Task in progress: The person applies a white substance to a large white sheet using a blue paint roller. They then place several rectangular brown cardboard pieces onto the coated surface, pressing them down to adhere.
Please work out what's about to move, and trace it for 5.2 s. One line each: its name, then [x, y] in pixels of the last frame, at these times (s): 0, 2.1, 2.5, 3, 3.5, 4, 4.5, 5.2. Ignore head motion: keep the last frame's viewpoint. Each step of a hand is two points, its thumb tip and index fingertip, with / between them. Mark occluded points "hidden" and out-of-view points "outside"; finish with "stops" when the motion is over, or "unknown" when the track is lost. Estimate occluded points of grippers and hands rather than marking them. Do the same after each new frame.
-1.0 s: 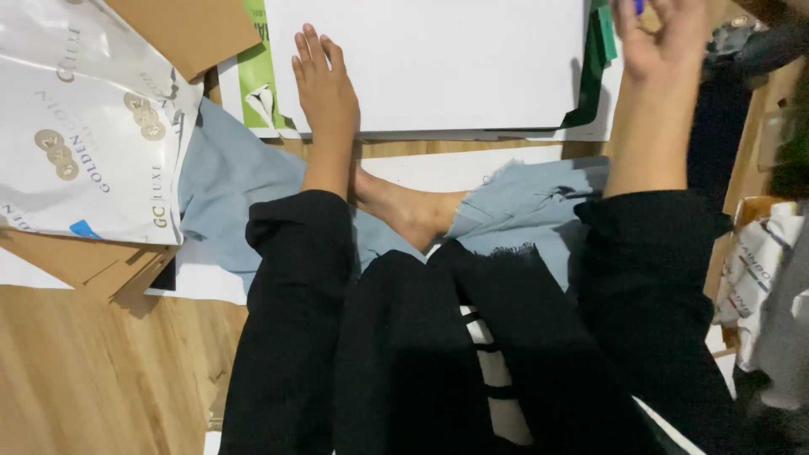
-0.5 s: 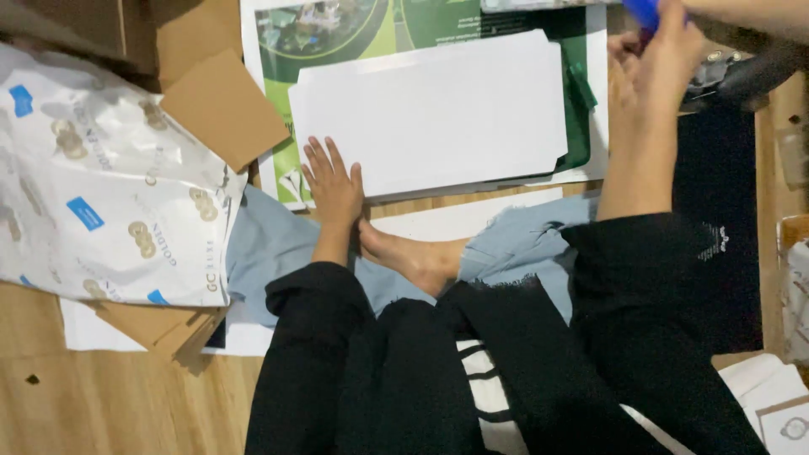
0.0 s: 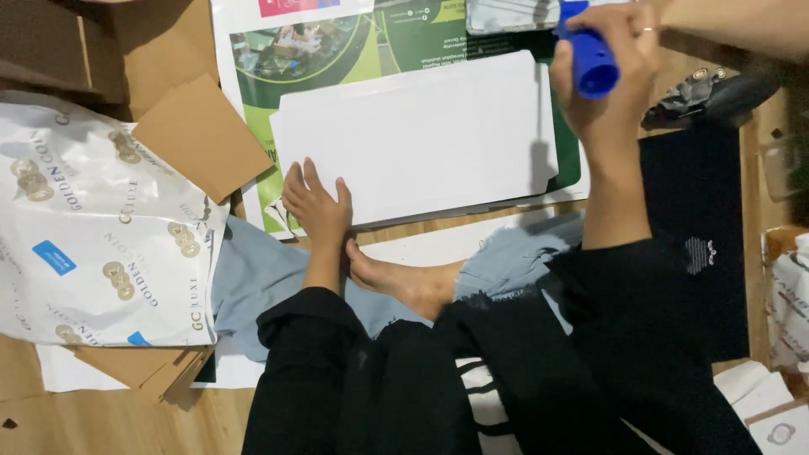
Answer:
blue-handled paint roller: [579, 28] [708, 127] [433, 140] [449, 83] [450, 63] [708, 63] [705, 87] [669, 163]
left hand: [337, 180]/[307, 161] [287, 181]/[283, 171] [288, 189]/[286, 170] stops
right hand: [564, 41]/[578, 21] [767, 111]/[753, 99] [456, 101]/[481, 104] [481, 25]/[490, 51] [481, 2]/[487, 29] outside/[778, 29] [796, 49]/[779, 67] [773, 134]/[736, 146]

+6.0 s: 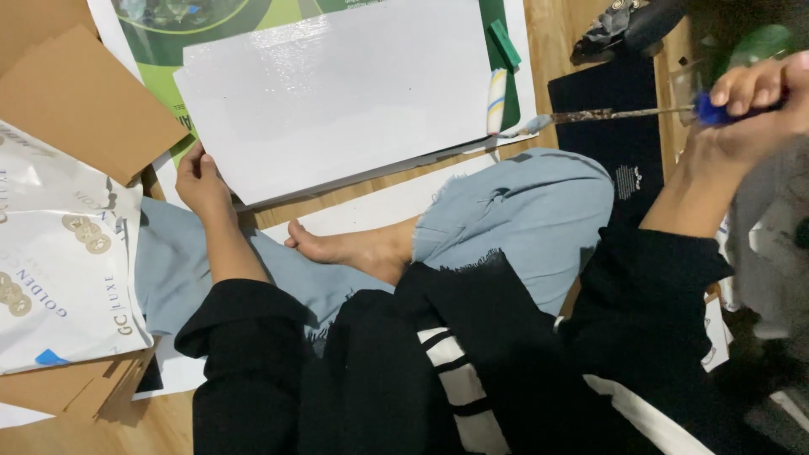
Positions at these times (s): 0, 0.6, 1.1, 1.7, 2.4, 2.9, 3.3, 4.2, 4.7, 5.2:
blue-handled paint roller: [705, 109] [632, 131] [558, 101] [544, 200] [467, 203] [448, 232] [425, 204] [430, 147] [444, 161] [584, 139]
left hand: [203, 160]/[200, 143] [201, 161]/[199, 145] [201, 156]/[196, 143] [199, 155]/[198, 143] [207, 163]/[197, 138] [209, 170]/[195, 141] [206, 172]/[194, 145] [210, 176]/[200, 145] [210, 173]/[196, 146] [205, 178]/[198, 142]
right hand: [798, 61]/[764, 97] [673, 120]/[741, 99] [577, 133]/[583, 135] [600, 242]/[600, 247] [508, 240]/[515, 241] [488, 261]/[498, 266] [436, 215]/[490, 158] [474, 86]/[485, 104] [492, 101]/[502, 124] [660, 92]/[656, 123]

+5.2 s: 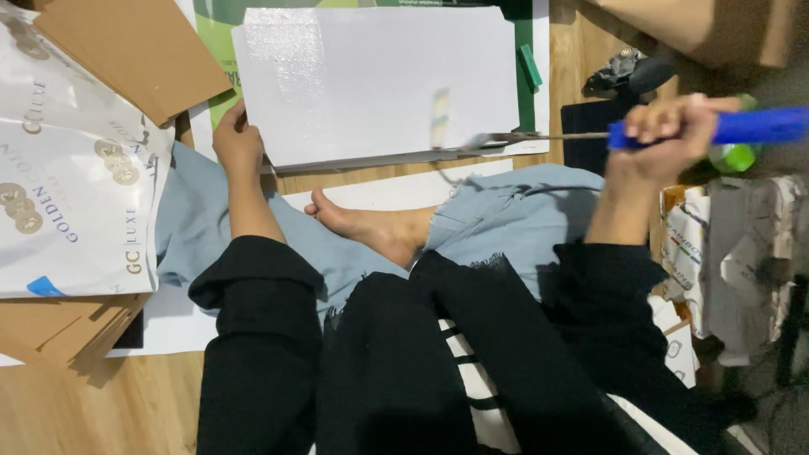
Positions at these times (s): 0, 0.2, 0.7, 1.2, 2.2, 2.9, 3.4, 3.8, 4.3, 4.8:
blue-handled paint roller: [617, 135] [586, 135] [549, 100] [473, 111] [378, 110] [337, 124] [340, 76] [331, 44] [306, 29] outside
left hand: [244, 136]/[243, 101] [247, 133]/[242, 104] [245, 132]/[240, 103] [240, 128]/[242, 103] [105, 131]/[140, 111] [121, 118]/[152, 98] [110, 124]/[143, 102] [130, 120]/[159, 101] [140, 115]/[164, 97] [144, 109]/[172, 92]
right hand: [688, 99]/[680, 125] [642, 98]/[642, 118] [615, 57]/[602, 76] [515, 64]/[533, 75] [414, 58]/[432, 68] [369, 71]/[384, 91] [377, 9]/[394, 27] outside outside outside

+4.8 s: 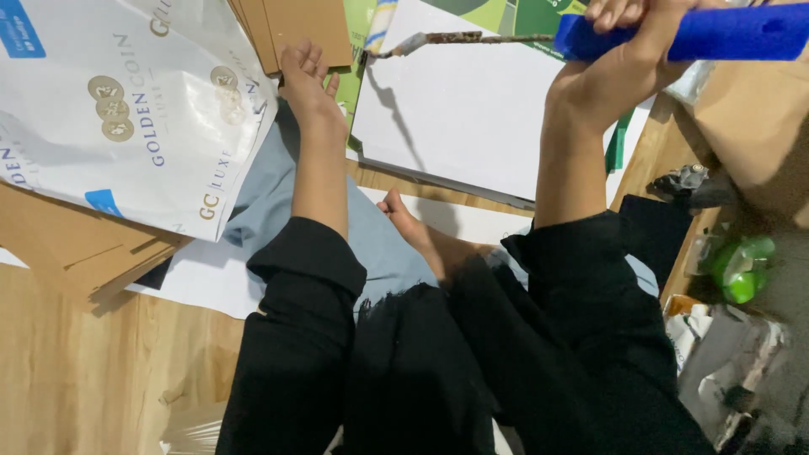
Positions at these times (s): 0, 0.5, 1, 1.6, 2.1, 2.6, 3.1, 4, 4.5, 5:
blue-handled paint roller: [568, 37] [564, 199] [573, 223] [545, 140] [576, 156] [676, 186] [716, 196] [721, 217] [730, 217] [724, 303]
left hand: [284, 53]/[307, 43] [284, 52]/[308, 41] [290, 50]/[312, 40] [333, 53]/[343, 54] [351, 64]/[354, 79] [343, 70]/[349, 81] [343, 86]/[352, 83] [353, 83]/[360, 85] [356, 92]/[366, 96] [360, 97]/[367, 98]
right hand: outside/[640, 20] [637, 310]/[656, 240] [615, 264]/[616, 270] [560, 170]/[560, 177] [594, 179]/[595, 183] [716, 208]/[728, 213] [750, 203]/[747, 211] [740, 234]/[741, 240] [741, 233]/[746, 239] [753, 323]/[770, 338]

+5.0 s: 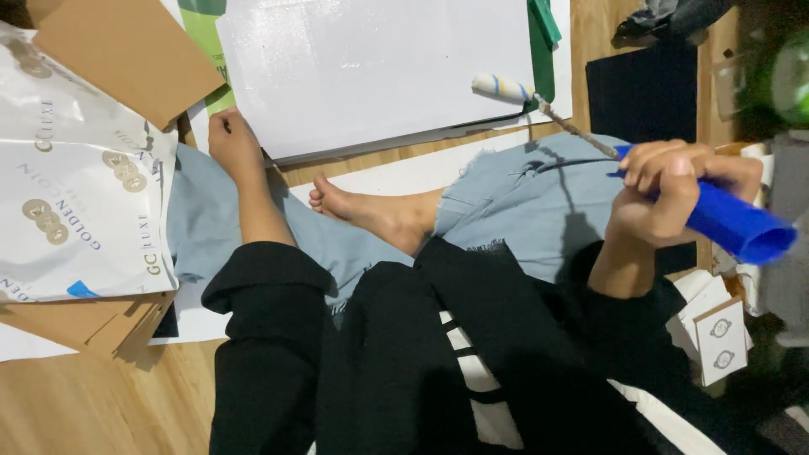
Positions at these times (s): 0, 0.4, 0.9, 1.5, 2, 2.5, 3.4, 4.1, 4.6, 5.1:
blue-handled paint roller: [624, 155] [624, 142] [587, 123] [512, 122] [650, 108] [699, 94] [481, 120] [673, 7] [619, 18] [612, 34]
brown rectangular cardboard piece: [129, 53] [129, 53] [129, 53] [129, 53] [129, 53] [129, 53] [129, 53] [129, 53] [115, 47] [124, 8]
left hand: [230, 115]/[241, 112] [225, 118]/[239, 117] [232, 125]/[240, 113] [235, 133]/[239, 120] [238, 134]/[239, 121] [234, 135]/[235, 124] [233, 122]/[244, 119] [230, 117]/[241, 113] [188, 102]/[150, 99] [134, 71]/[147, 81]
right hand: [666, 164]/[689, 174] [669, 141]/[684, 156] [614, 95]/[655, 95] [552, 70]/[571, 73] [727, 53]/[729, 62] [786, 45]/[767, 66] [513, 62]/[532, 67] [732, 49]/[710, 19] [661, 36]/[643, 51] [600, 8]/[583, 8]

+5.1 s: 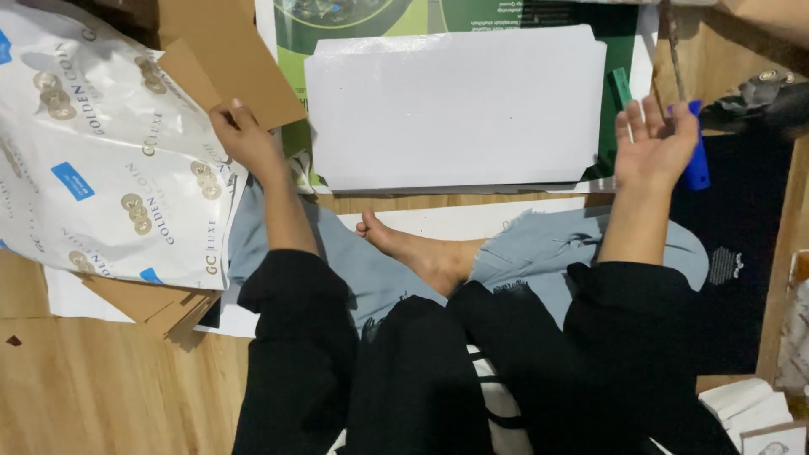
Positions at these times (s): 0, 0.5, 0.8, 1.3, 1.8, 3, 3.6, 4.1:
brown rectangular cardboard piece: [236, 61] [587, 117] [587, 117] [573, 107] [568, 111] [565, 126] stops
left hand: [233, 105]/[241, 113] [530, 178]/[534, 171] [524, 163]/[525, 126] [525, 155]/[530, 115] [524, 152]/[526, 119] [487, 181]/[507, 168] [513, 199]/[525, 190] [507, 204]/[537, 187]
right hand: [679, 107]/[662, 101] [585, 133]/[619, 96] [596, 120]/[629, 84] [571, 100]/[607, 69] [566, 99]/[604, 70] [566, 101]/[596, 88] stops

